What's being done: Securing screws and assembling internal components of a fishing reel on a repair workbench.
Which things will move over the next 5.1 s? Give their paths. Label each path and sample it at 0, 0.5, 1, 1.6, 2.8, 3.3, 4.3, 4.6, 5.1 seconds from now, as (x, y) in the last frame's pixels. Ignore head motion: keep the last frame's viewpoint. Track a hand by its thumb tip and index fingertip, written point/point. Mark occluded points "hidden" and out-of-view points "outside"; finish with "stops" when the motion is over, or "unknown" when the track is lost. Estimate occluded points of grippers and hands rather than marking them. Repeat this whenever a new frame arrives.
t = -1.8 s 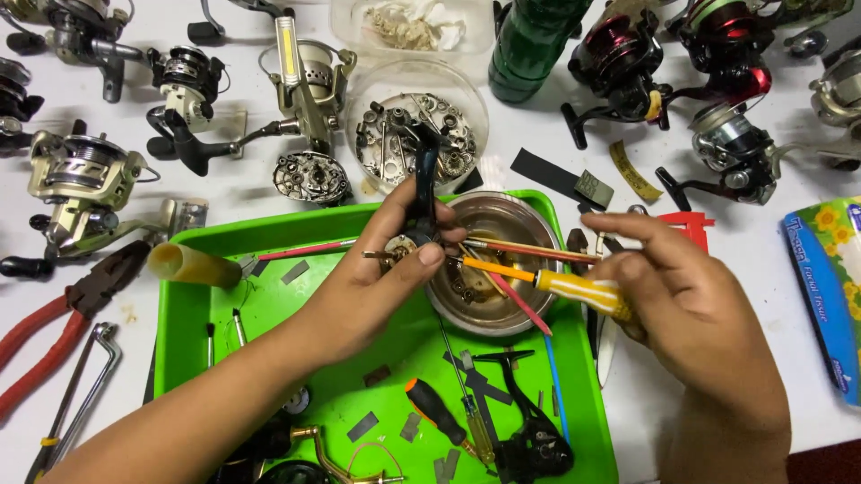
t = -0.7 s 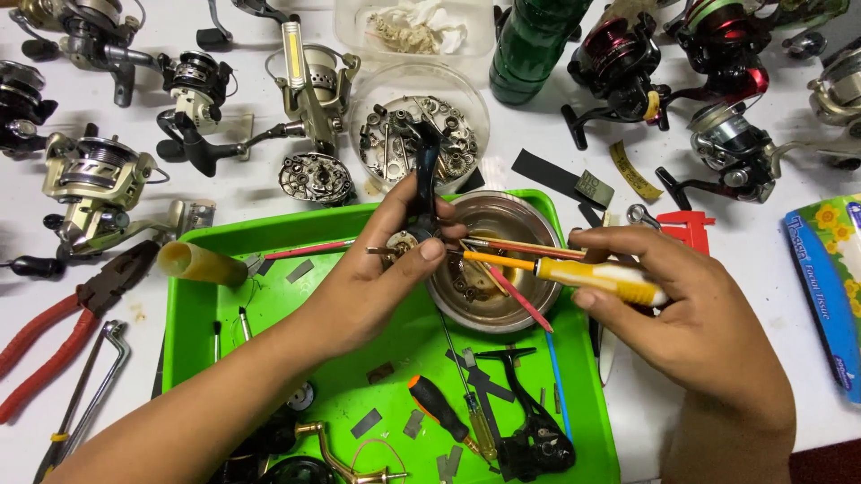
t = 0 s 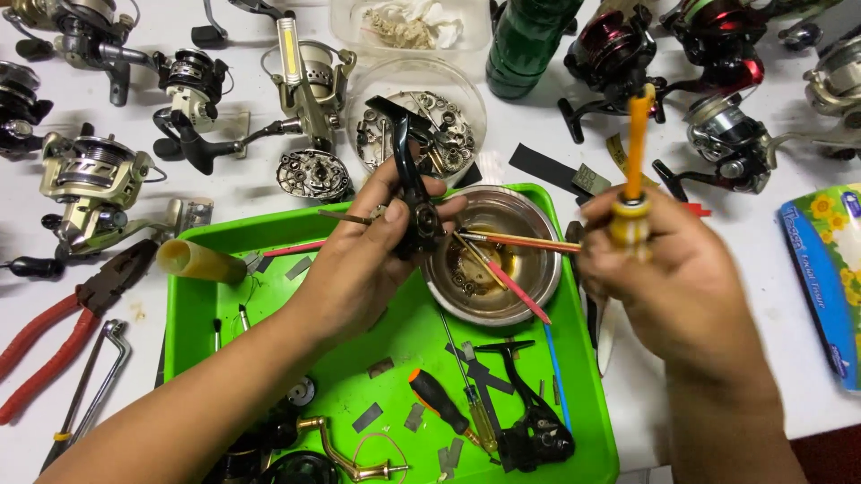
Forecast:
black fishing reel body: (416, 202) (426, 210) (434, 223) (434, 216) (442, 216) (440, 215) (407, 200) (401, 186) (406, 191)
yellow and orange screwdriver: (632, 202) (487, 237) (494, 265) (493, 266) (497, 262) (498, 262) (549, 238) (539, 252) (516, 261)
left hand: (399, 211)/(417, 164) (405, 220)/(433, 178) (405, 207)/(453, 208) (406, 206)/(453, 206) (422, 213)/(465, 206) (421, 210)/(467, 214) (400, 198)/(426, 166) (398, 202)/(395, 136) (410, 215)/(404, 138)
right hand: (596, 263)/(582, 220) (460, 262)/(457, 242) (467, 276)/(469, 252) (459, 280)/(468, 253) (482, 277)/(476, 247) (478, 276)/(478, 246) (537, 271)/(533, 224) (553, 275)/(549, 245) (524, 283)/(522, 251)

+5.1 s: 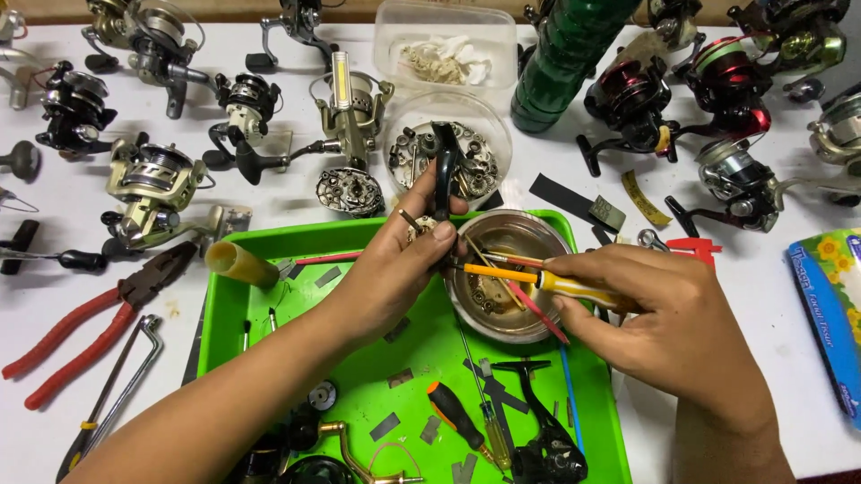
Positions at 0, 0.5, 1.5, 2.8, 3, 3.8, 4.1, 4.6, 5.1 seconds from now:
yellow and orange screwdriver: (543, 280) (542, 276) (541, 275) (541, 275) (532, 273) (531, 267) (527, 269) (523, 270) (574, 268)
left hand: (445, 232)/(440, 162) (449, 234)/(432, 159) (450, 231)/(428, 157) (462, 239)/(429, 156) (458, 233)/(423, 150) (465, 238)/(414, 151) (465, 240)/(407, 152) (464, 235)/(410, 149) (460, 235)/(411, 156)
right hand: (550, 301)/(549, 271) (554, 294)/(550, 269) (557, 291)/(553, 267) (547, 299)/(534, 259) (539, 287)/(528, 254) (522, 264)/(526, 258) (526, 269)/(525, 261) (519, 268)/(519, 265) (558, 278)/(542, 258)

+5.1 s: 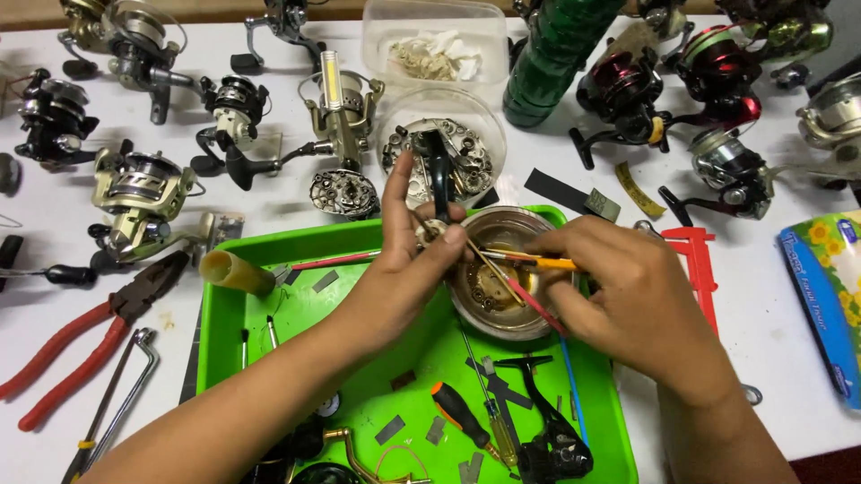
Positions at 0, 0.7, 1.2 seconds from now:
black fishing reel body: (440, 212) (433, 207) (388, 203)
yellow and orange screwdriver: (572, 265) (531, 288) (670, 263)
left hand: (457, 236)/(404, 157) (441, 224)/(397, 152) (298, 174)/(370, 115)
right hand: (556, 275)/(539, 256) (482, 268)/(479, 264) (663, 277)/(648, 248)

